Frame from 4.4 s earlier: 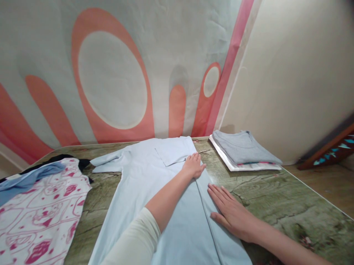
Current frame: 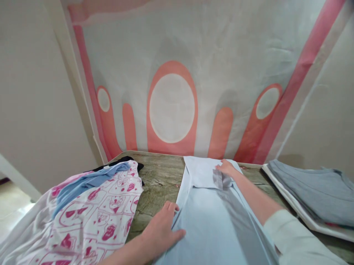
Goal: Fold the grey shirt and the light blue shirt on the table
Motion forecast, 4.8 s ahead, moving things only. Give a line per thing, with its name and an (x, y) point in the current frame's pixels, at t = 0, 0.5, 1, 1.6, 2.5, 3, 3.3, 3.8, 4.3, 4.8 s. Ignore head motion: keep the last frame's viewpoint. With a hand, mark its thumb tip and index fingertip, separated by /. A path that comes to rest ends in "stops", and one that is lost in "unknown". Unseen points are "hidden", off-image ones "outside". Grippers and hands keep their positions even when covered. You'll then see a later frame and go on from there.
light blue shirt: (216, 208) (216, 208) (221, 208) (225, 210) (214, 195) (217, 199) (215, 198) (225, 201) (222, 200) (220, 200)
left hand: (180, 233)/(179, 214) outside/(169, 258) outside/(208, 259) (200, 194)/(199, 182) (198, 173)/(194, 166) stops
right hand: (216, 166)/(220, 163) (215, 157)/(216, 157) (220, 164)/(223, 162) (227, 169)/(225, 163) (187, 157)/(188, 156) (194, 155)/(195, 154) (190, 154)/(191, 153) (221, 158)/(221, 158) (225, 163)/(227, 165) (230, 168)/(230, 168)

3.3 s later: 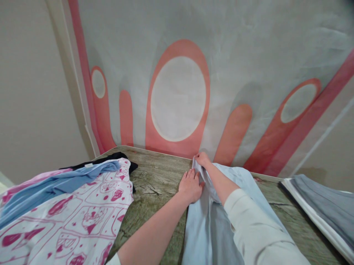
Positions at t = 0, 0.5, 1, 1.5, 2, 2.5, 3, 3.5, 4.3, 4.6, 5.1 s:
light blue shirt: (221, 213) (231, 217) (230, 217) (228, 216) (230, 216) (229, 219) (229, 220) (229, 224) (228, 222) stops
right hand: (194, 156)/(195, 155) (231, 165)/(231, 165) (237, 172)/(238, 174) (243, 179)/(243, 179) (239, 178)/(240, 178) (243, 175)/(242, 172) (241, 179)/(241, 177) (242, 181)/(240, 177) (245, 181)/(241, 180) (247, 183)/(244, 180) (220, 180)/(219, 170)

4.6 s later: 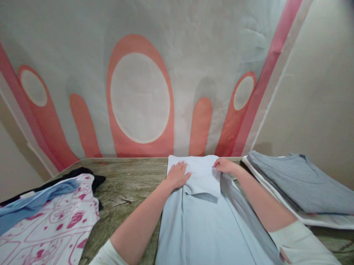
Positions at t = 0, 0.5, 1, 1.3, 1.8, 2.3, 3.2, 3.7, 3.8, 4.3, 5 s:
light blue shirt: (204, 208) (203, 206) (203, 207) (203, 205) (202, 206) (203, 207) (208, 221) (215, 255) (215, 256) outside outside
right hand: (217, 170)/(214, 168) (193, 173)/(192, 164) (217, 160)/(217, 157) (218, 158)/(216, 156) (214, 156)/(209, 157) (208, 162)/(206, 156) (213, 188)/(209, 177) (191, 218)/(183, 218) (190, 217)/(186, 218) (187, 248)/(185, 245) outside

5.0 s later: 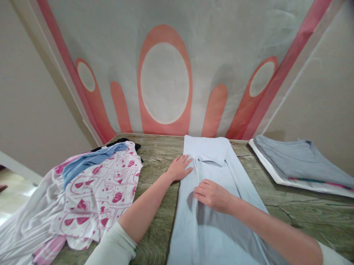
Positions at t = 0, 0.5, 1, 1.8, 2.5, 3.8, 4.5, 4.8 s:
light blue shirt: (215, 185) (214, 184) (214, 184) (214, 184) (209, 180) (210, 178) (212, 181) (212, 181)
left hand: (193, 169)/(193, 160) (192, 170)/(195, 165) (200, 174)/(198, 163) (194, 190)/(194, 175) (188, 218)/(184, 214) (186, 194)/(189, 184) (191, 210)/(192, 188) (194, 217)/(198, 195)
right hand: (198, 197)/(197, 198) (217, 186)/(208, 180) (229, 183)/(230, 170) (222, 174)/(225, 165) (216, 157)/(213, 156) (218, 156)/(215, 153) (196, 176)/(198, 165) (184, 165)/(187, 156)

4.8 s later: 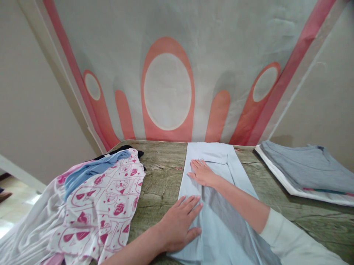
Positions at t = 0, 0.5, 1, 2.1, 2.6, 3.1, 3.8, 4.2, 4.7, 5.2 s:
light blue shirt: (218, 191) (218, 191) (218, 191) (218, 191) (218, 191) (218, 191) (218, 191) (218, 191) (218, 191) (212, 170)
left hand: (202, 233)/(205, 207) (204, 237)/(205, 207) (199, 227)/(208, 220) (201, 247)/(205, 213) (182, 258)/(205, 255) (200, 185)/(199, 174) (192, 149)/(191, 144) (190, 145)/(187, 141) (209, 153)/(210, 149) (210, 155)/(210, 150)
right hand: (189, 173)/(191, 162) (197, 178)/(196, 165) (198, 188)/(195, 174) (221, 207)/(216, 187) (221, 227)/(215, 202) (220, 231)/(214, 203) unknown

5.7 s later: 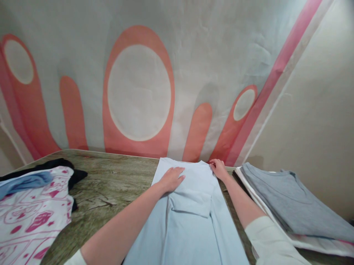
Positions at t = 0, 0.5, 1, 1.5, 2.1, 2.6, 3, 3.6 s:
light blue shirt: (189, 215) (189, 218) (190, 220) (190, 223) (191, 222) (189, 217) stops
left hand: (184, 176)/(185, 169) (175, 171)/(178, 168) (169, 168)/(174, 165) (170, 169)/(170, 164) (176, 172)/(180, 169) (172, 162)/(171, 162) (167, 158)/(164, 160) (165, 159)/(162, 160)
right hand: (212, 164)/(210, 163) (209, 175)/(206, 170) (205, 186)/(209, 187) (209, 178)/(207, 177) stops

